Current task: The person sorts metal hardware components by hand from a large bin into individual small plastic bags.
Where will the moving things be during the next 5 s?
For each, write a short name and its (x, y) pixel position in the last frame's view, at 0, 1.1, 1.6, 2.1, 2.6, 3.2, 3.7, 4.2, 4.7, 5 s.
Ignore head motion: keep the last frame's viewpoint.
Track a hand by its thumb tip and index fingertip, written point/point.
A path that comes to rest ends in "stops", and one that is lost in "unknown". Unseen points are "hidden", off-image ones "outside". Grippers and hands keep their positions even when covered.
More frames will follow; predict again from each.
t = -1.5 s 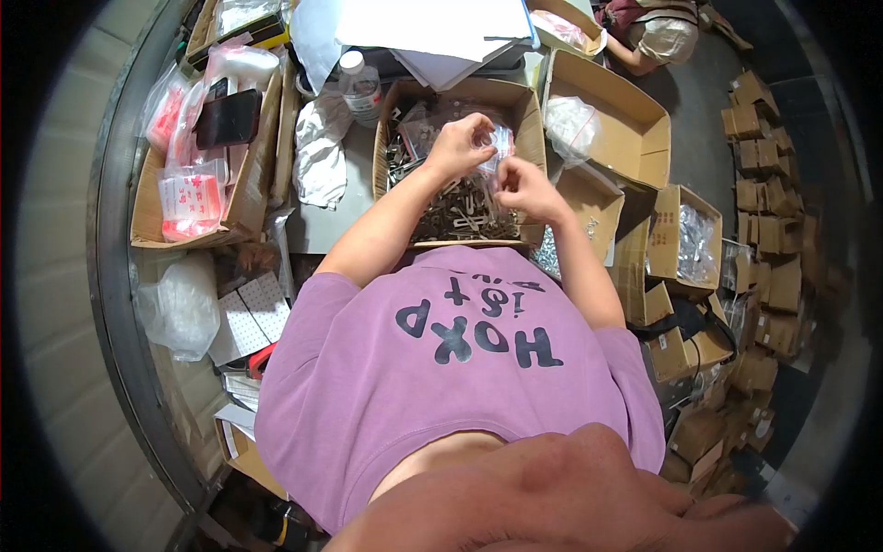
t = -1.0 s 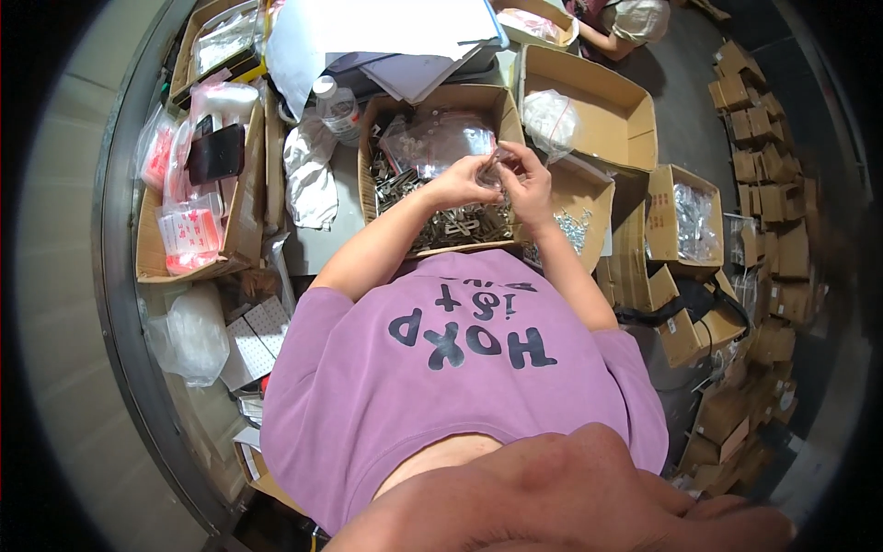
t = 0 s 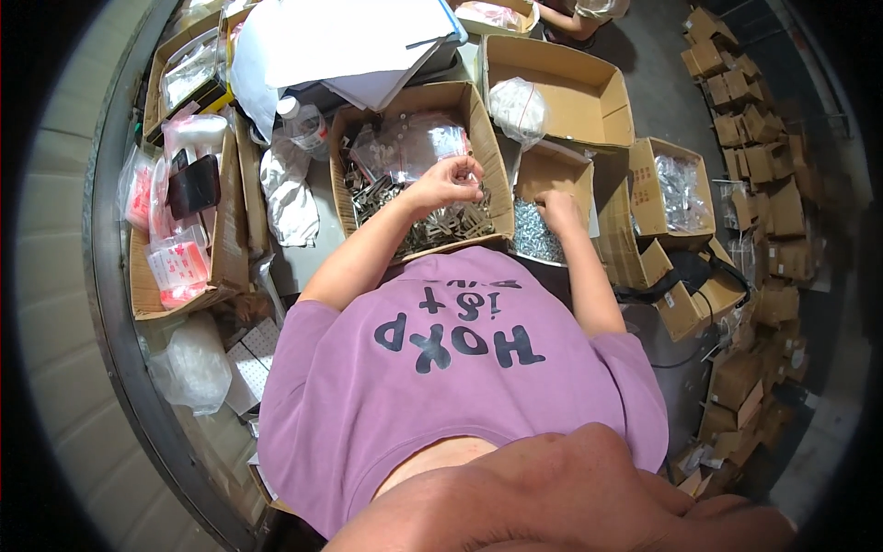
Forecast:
small clear zip bag: (468, 186) (472, 192) (476, 188) (468, 184) (472, 185) (474, 179) (474, 187) (559, 162) hidden hidden
small white plastic anchors: hidden hidden hidden (530, 105) (485, 169) hidden hidden hidden hidden hidden
left hand: (480, 198)/(481, 179) (482, 211)/(486, 189) (486, 208)/(487, 186) (481, 203)/(481, 181) (483, 209)/(488, 183) (476, 171)/(478, 165) (473, 172)/(474, 176) (452, 158)/(442, 150) (436, 169)/(422, 160) (436, 154)/(424, 153)
right hand: (539, 208)/(538, 201) (500, 177)/(498, 173) (509, 108)/(511, 94) (526, 110)/(525, 101) (501, 169)/(496, 160) (489, 177)/(495, 172) (478, 180)/(481, 182) (585, 163)/(586, 167) (583, 154)/(583, 153) (493, 170)/(495, 168)

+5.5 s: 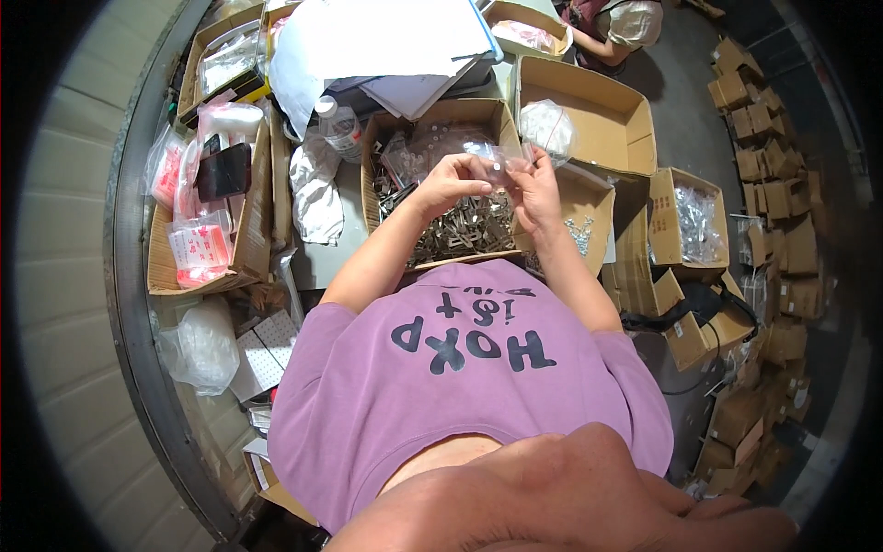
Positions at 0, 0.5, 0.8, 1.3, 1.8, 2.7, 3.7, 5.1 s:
small clear zip bag: (497, 163) (490, 181) (488, 180) (480, 182) (472, 171) (476, 171) (478, 166) (492, 191)
left hand: (488, 184)/(483, 178) (486, 169)/(490, 172) (490, 170)/(486, 173) (488, 192)/(493, 171) (470, 164)/(464, 147) (476, 169)/(469, 149) (479, 176)/(475, 155) (501, 209)/(506, 186)
right hand: (509, 165)/(523, 146) (501, 197)/(507, 159) (509, 184)/(511, 165) (501, 194)/(491, 182) (498, 209)/(494, 207) (499, 219)/(497, 217) (492, 211)/(492, 199) (554, 218)/(557, 211)

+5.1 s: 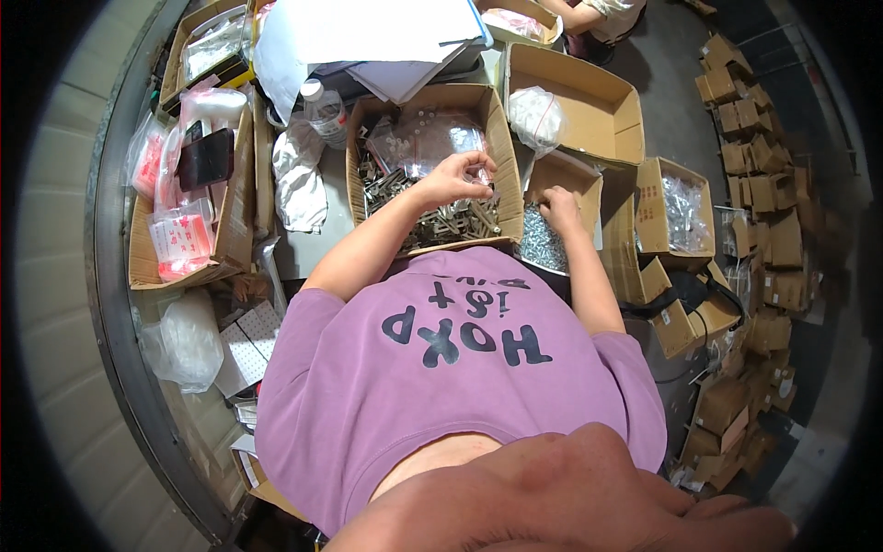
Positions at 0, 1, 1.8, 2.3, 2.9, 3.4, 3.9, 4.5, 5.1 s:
small clear zip bag: (480, 178) (482, 186) (482, 181) (480, 187) (491, 178) (487, 196) (582, 165) hidden hidden
left hand: (489, 196)/(494, 172) (493, 207)/(497, 181) (494, 202)/(497, 179) (489, 204)/(500, 183) (490, 182)/(495, 166) (490, 180)/(489, 183) (430, 148)/(416, 141) (412, 134)/(410, 136) (460, 141)/(450, 140)
right hand: (541, 206)/(544, 199) (536, 124)/(535, 117) (555, 132)/(558, 130) (497, 198)/(492, 184) (502, 183)/(505, 175) (498, 189)/(504, 184) (613, 172)/(613, 182) (584, 164)/(587, 164) (497, 172)/(502, 163)

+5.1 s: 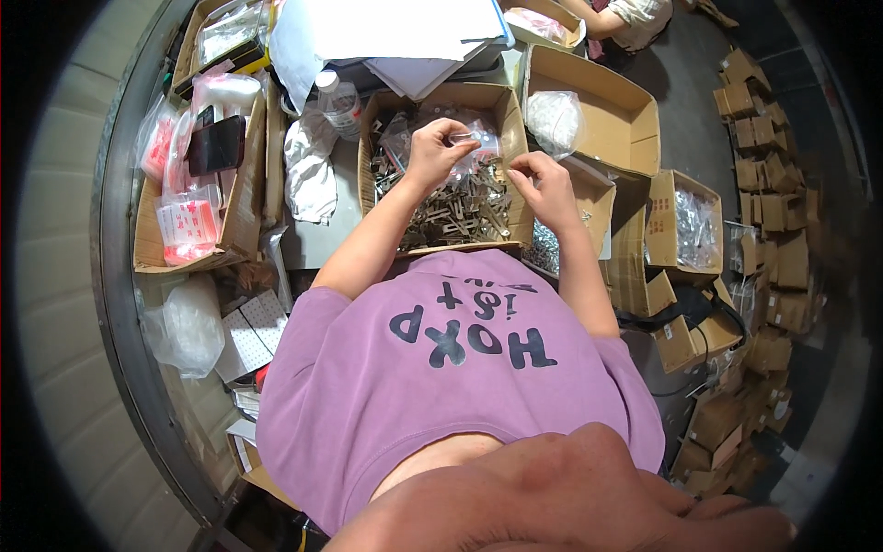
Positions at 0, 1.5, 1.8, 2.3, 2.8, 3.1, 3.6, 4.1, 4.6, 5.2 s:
small clear zip bag: (469, 155) (464, 156) (467, 154) (473, 156) (473, 153) (473, 152) (479, 164) (491, 177) (494, 181) (496, 192)
slotted metal brackets: hidden hidden hidden hidden hidden (488, 205) (495, 165) hidden hidden hidden
left hand: (475, 141)/(465, 139) (475, 144)/(464, 125) (476, 145)/(466, 126) (478, 148)/(469, 128) (477, 148)/(469, 128) (477, 151)/(468, 130) (484, 175)/(483, 151) (499, 193)/(503, 176) (502, 196)/(504, 178) (502, 212)/(508, 190)
right hand: (511, 175)/(516, 166) (491, 197)/(492, 200) (496, 198)/(498, 199) (495, 216)/(494, 209) (491, 210)/(495, 198) (493, 208)/(490, 199) (507, 169)/(505, 161) (524, 170)/(521, 161) (562, 209)/(561, 200) (532, 181)/(538, 173)

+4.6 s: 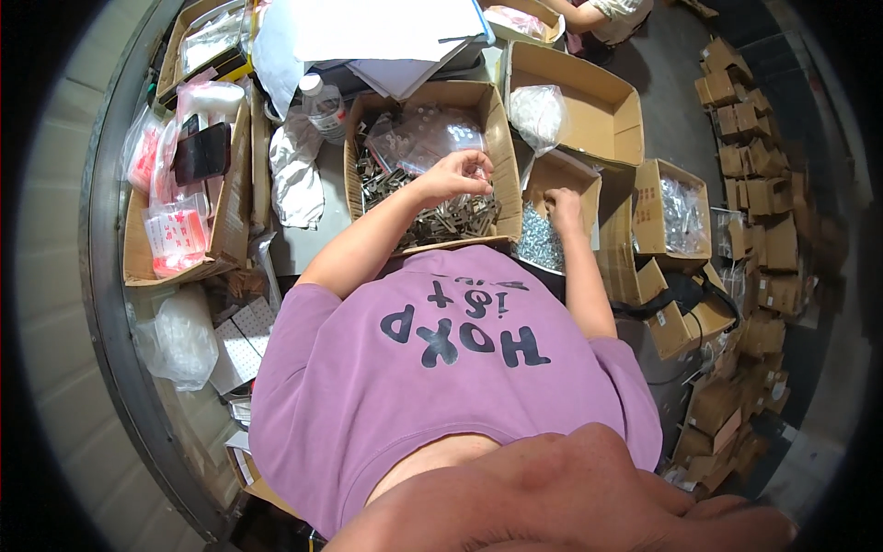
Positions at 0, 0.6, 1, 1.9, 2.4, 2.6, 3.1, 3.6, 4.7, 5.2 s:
small clear zip bag: (480, 178) (482, 188) (483, 188) (485, 189) (489, 183) (488, 183) (493, 173) (673, 187) hidden hidden
small clear zip bag: hidden hidden hidden hidden hidden hidden hidden hidden (477, 139) (483, 174)
left hand: (489, 192)/(490, 175) (490, 208)/(495, 186) (490, 206)/(495, 185) (491, 208)/(498, 186) (491, 178)/(497, 168) (486, 169)/(489, 172) (477, 150)/(479, 152) (455, 158)/(458, 135) (459, 137)/(457, 133) (484, 170)/(485, 171)
right hand: (548, 204)/(547, 195) (518, 176)/(523, 168) (548, 121)/(547, 115) (505, 172)/(503, 161) (502, 184)/(507, 180) (500, 180)/(504, 176) (521, 176)/(527, 177) (668, 176)/(667, 179) (487, 155)/(503, 134) (490, 179)/(499, 151)

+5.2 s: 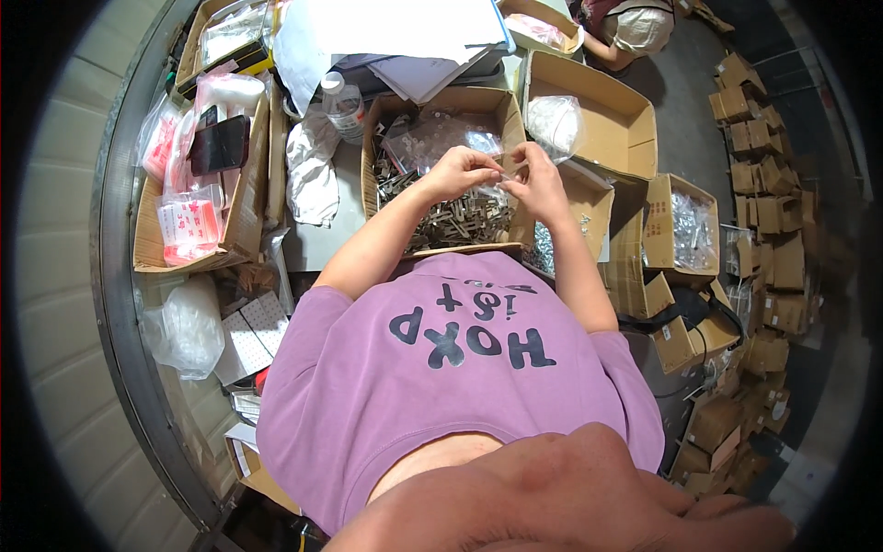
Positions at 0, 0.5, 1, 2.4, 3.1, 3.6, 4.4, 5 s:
small clear zip bag: (498, 181) (497, 167) (490, 167) (484, 171) (481, 151) (485, 182) (497, 187) (494, 178)
slotted metal brackets: hidden hidden hidden (499, 201) (501, 194) (514, 154) (502, 181) hidden
left hand: (499, 177)/(500, 177) (496, 169)/(489, 165) (490, 179)/(499, 145) (493, 189)/(492, 171) (481, 168)/(479, 150) (497, 166)/(487, 152) (501, 193)/(507, 170) (506, 198)/(514, 171)
right hand: (505, 186)/(515, 159) (512, 176)/(512, 158) (510, 191)/(494, 174) (508, 205)/(509, 199) (516, 194)/(521, 189) (508, 166)/(499, 162) (518, 184)/(516, 167) (541, 214)/(542, 207)

